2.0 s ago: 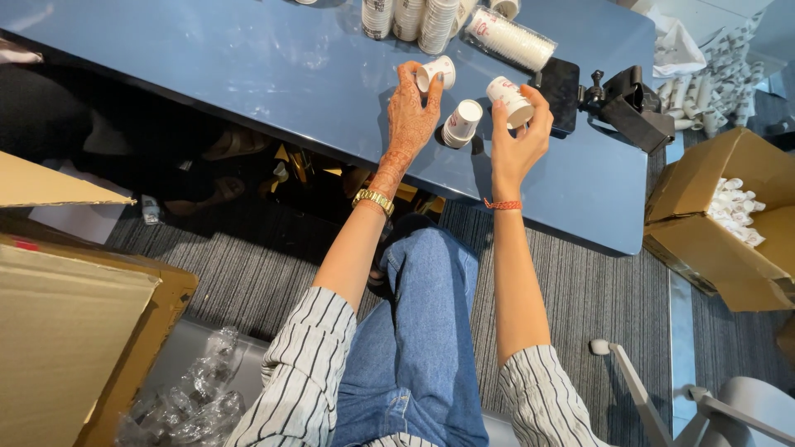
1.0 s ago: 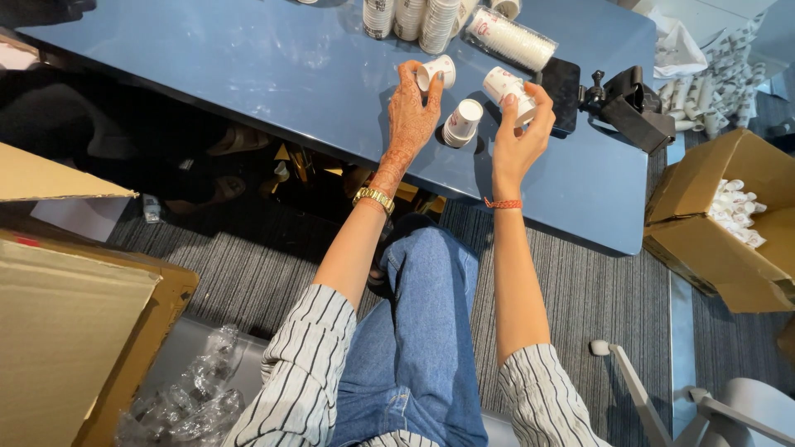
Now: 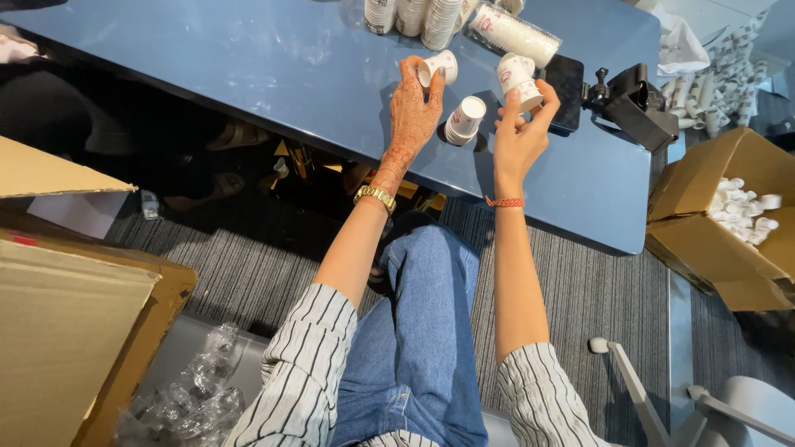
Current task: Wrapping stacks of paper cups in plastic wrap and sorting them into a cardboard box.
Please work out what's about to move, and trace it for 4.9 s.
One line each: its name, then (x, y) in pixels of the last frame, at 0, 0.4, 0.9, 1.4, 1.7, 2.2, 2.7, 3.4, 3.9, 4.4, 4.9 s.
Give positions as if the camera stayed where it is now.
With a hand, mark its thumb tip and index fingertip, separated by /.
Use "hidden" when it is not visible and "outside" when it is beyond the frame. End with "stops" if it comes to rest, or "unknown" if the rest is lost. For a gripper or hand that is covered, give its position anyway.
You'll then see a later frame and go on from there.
stack of white paper cups: (466, 120) (466, 120) (466, 120) (466, 120) (480, 125) (486, 110) (490, 115) (495, 112) (495, 112) (490, 114) (495, 125)
white paper cup with red print: (439, 68) (435, 70) (431, 68) (488, 108) (489, 109) hidden hidden hidden hidden hidden hidden
white paper cup with red print: (524, 93) (532, 97) (559, 105) (556, 102) (545, 96) (497, 96) hidden hidden hidden hidden hidden
white paper cup with red print: (517, 78) (524, 81) (528, 110) (528, 110) (528, 110) (528, 110) (528, 110) (540, 119) (513, 118) (534, 117) (517, 105)
white paper cup with red print: (515, 72) (522, 74) (546, 93) (546, 93) (546, 93) (546, 93) (552, 97) (538, 84) (475, 75) (498, 97) hidden
white paper cup with red print: (515, 66) (529, 70) (601, 76) stops
left hand: (442, 72)/(424, 64) (436, 70)/(422, 64) (432, 68)/(419, 60) (493, 124)/(507, 92) (496, 129)/(507, 91) (494, 132)/(485, 67) (499, 109)/(476, 75) (498, 110)/(484, 61) (466, 90)/(439, 61) (485, 114)/(483, 79) (494, 136)/(487, 66)
right hand: (510, 95)/(535, 82) (525, 93)/(547, 86) (556, 102)/(574, 101) (546, 102)/(580, 89) (535, 98)/(562, 95) (493, 108)/(510, 93) (509, 111)/(522, 95) (530, 105)/(559, 84) (484, 112)/(497, 90) (523, 101)/(529, 91) (510, 105)/(523, 94)

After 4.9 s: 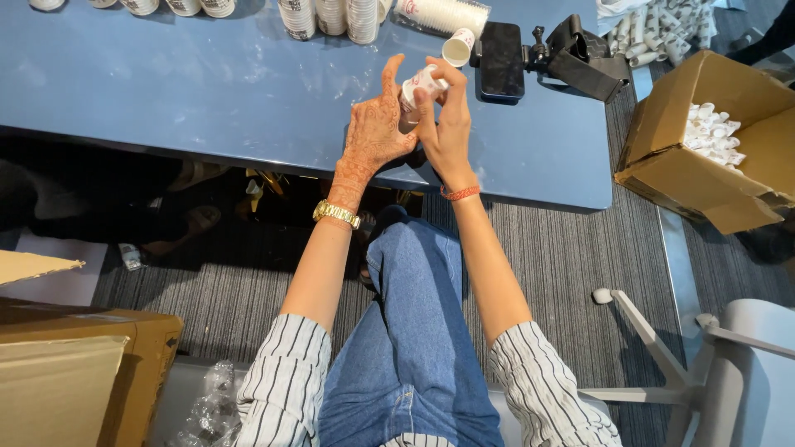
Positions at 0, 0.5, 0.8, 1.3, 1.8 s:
stack of white paper cups: (409, 109) (411, 99) (410, 99) (411, 108) (406, 90)
white paper cup with red print: (458, 47) (458, 47) (454, 45) (414, 55) (406, 81)
left hand: (422, 120)/(397, 52) (428, 110)/(400, 70) (427, 108)/(402, 77) (421, 99)/(388, 41) (417, 96)/(396, 66)
right hand: (425, 86)/(438, 73) (436, 71)/(455, 46) (424, 69)/(455, 42) (433, 93)/(430, 60) (439, 100)/(440, 75)

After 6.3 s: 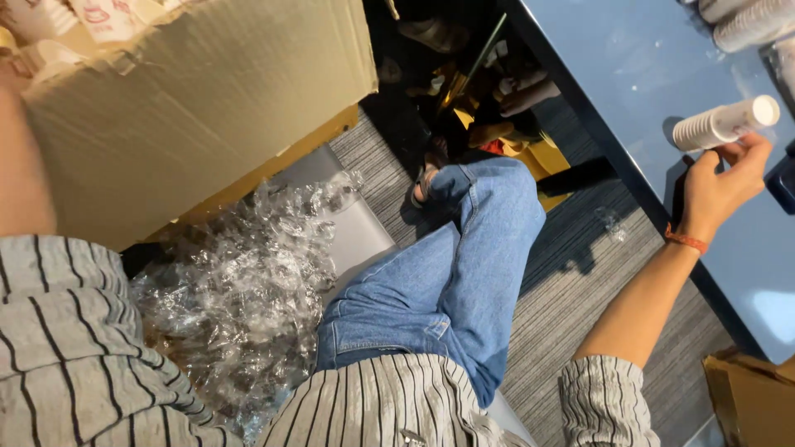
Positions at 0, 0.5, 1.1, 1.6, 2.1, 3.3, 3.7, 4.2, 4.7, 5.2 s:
stack of white paper cups: (724, 123) (766, 140) (728, 196) (695, 180) outside outside outside outside outside outside
right hand: (714, 166)/(732, 139) (714, 164)/(790, 146) (688, 186)/(727, 194) (651, 174)/(696, 178) (583, 8)/outside (199, 56)/outside (195, 27)/outside (223, 48)/outside (229, 57)/outside (230, 59)/outside

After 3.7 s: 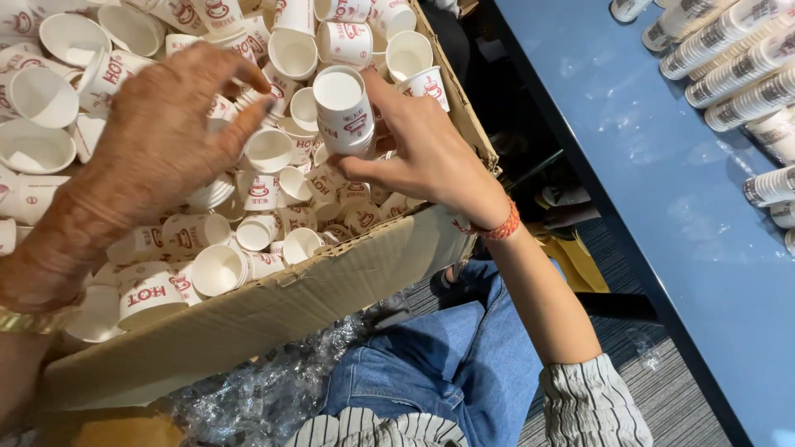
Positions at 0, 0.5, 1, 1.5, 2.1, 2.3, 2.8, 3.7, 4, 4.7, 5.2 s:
stack of white paper cups: (344, 114) (346, 126) (343, 132) (341, 132) (339, 145) (343, 159) (340, 157) (329, 142) stops
white paper cup with red print: (343, 103) (341, 118) (338, 126) (337, 126) (335, 139) (340, 154) hidden hidden hidden hidden hidden
white paper cup with red print: hidden (266, 108) (263, 78) (245, 75) (278, 54) (324, 109) (328, 140) (324, 132) stops
white paper cup with red print: hidden hidden hidden hidden hidden hidden hidden hidden (209, 96) (214, 72) (230, 92)
left hand: (274, 114)/(253, 81) (290, 141)/(263, 78) (263, 82)/(243, 42) (250, 72)/(212, 38) (266, 70)/(243, 17) (318, 127)/(295, 72) (314, 154)/(287, 104) (214, 156)/(158, 83) (245, 137)/(179, 50) (254, 106)/(194, 44) (258, 102)/(198, 55)
right hand: (338, 164)/(347, 95) (348, 173)/(354, 96) (350, 179)/(355, 115) (351, 180)/(355, 116) (348, 187)/(354, 131) (348, 197)/(354, 140) (345, 195)/(348, 134) (343, 192)/(358, 138) stops

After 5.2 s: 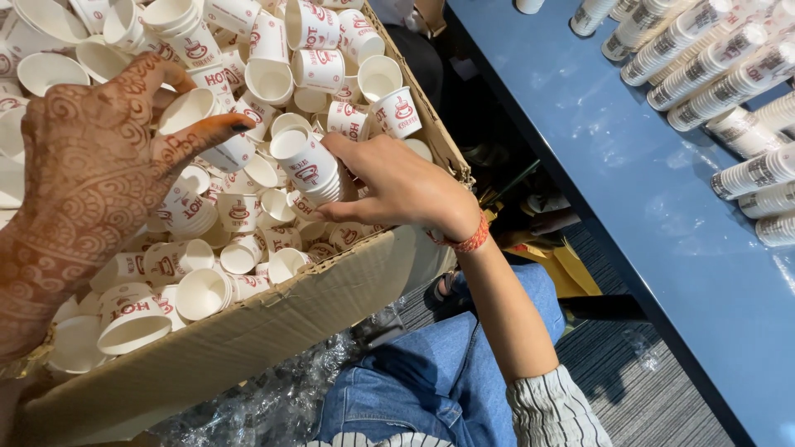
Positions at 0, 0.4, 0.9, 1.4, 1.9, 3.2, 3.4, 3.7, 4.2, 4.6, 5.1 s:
stack of white paper cups: (308, 166) (310, 166) (309, 166) (314, 183) (305, 175) (303, 163) (301, 161) (301, 159) (302, 158) (303, 158) (313, 175)
white paper cup with red print: (303, 159) (305, 159) (304, 159) (310, 179) hidden hidden hidden hidden hidden hidden hidden
white paper cup with red print: (207, 129) (190, 108) (205, 113) (262, 165) (285, 160) (296, 155) (295, 153) (295, 151) (296, 151) (297, 150) hidden
white paper cup with red print: hidden hidden hidden hidden hidden (235, 100) (231, 91) (234, 93) (227, 106) (226, 108) (304, 133)
left hand: (234, 136)/(176, 96) (236, 131)/(193, 74) (245, 150)/(217, 74) (293, 209)/(268, 133) (291, 192)/(282, 110) (252, 139)/(217, 60) (253, 131)/(210, 56) (260, 134)/(231, 61) (236, 133)/(206, 67) (232, 128)/(200, 69) (301, 164)/(260, 94)
right hand: (322, 213)/(332, 158) (321, 214)/(333, 158) (323, 213)/(333, 158) (332, 222)/(324, 164) (319, 216)/(310, 151) (322, 206)/(326, 152) (322, 205)/(330, 154) (320, 204)/(329, 152) (322, 202)/(332, 156) (323, 202)/(333, 154) (323, 211)/(325, 161)

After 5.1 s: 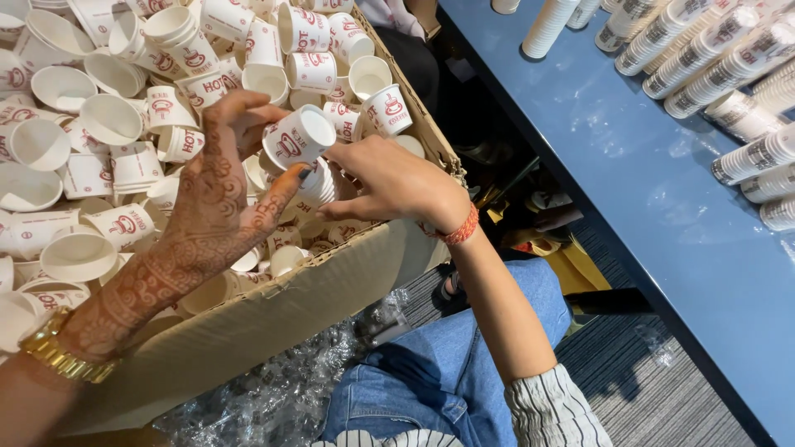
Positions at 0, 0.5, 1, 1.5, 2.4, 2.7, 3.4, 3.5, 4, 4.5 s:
stack of white paper cups: (311, 178) (304, 159) (299, 132) (301, 146) (317, 117) (305, 130) (320, 167) (321, 176) (296, 140) (295, 139)
white paper cup with red print: (298, 137) (277, 114) (292, 121) (294, 139) hidden hidden hidden hidden hidden hidden
white paper cup with red print: hidden hidden hidden hidden hidden (245, 207) (281, 173) (281, 174) (283, 133) (284, 131)
left hand: (296, 166)/(253, 101) (284, 152)/(239, 73) (263, 152)/(254, 111) (262, 198)/(254, 131) (257, 185)/(256, 125) (247, 196)/(239, 166) (307, 197)/(296, 117) (311, 204)/(298, 118) (264, 160)/(245, 84) (235, 210)/(245, 138)
right hand: (321, 212)/(321, 163) (309, 203)/(316, 150) (312, 188)/(327, 137) (327, 192)/(335, 136) (324, 172)/(331, 98) (321, 179)/(322, 106) (335, 207)/(320, 142) (337, 214)/(316, 146) (322, 187)/(311, 121) (323, 185)/(319, 116)

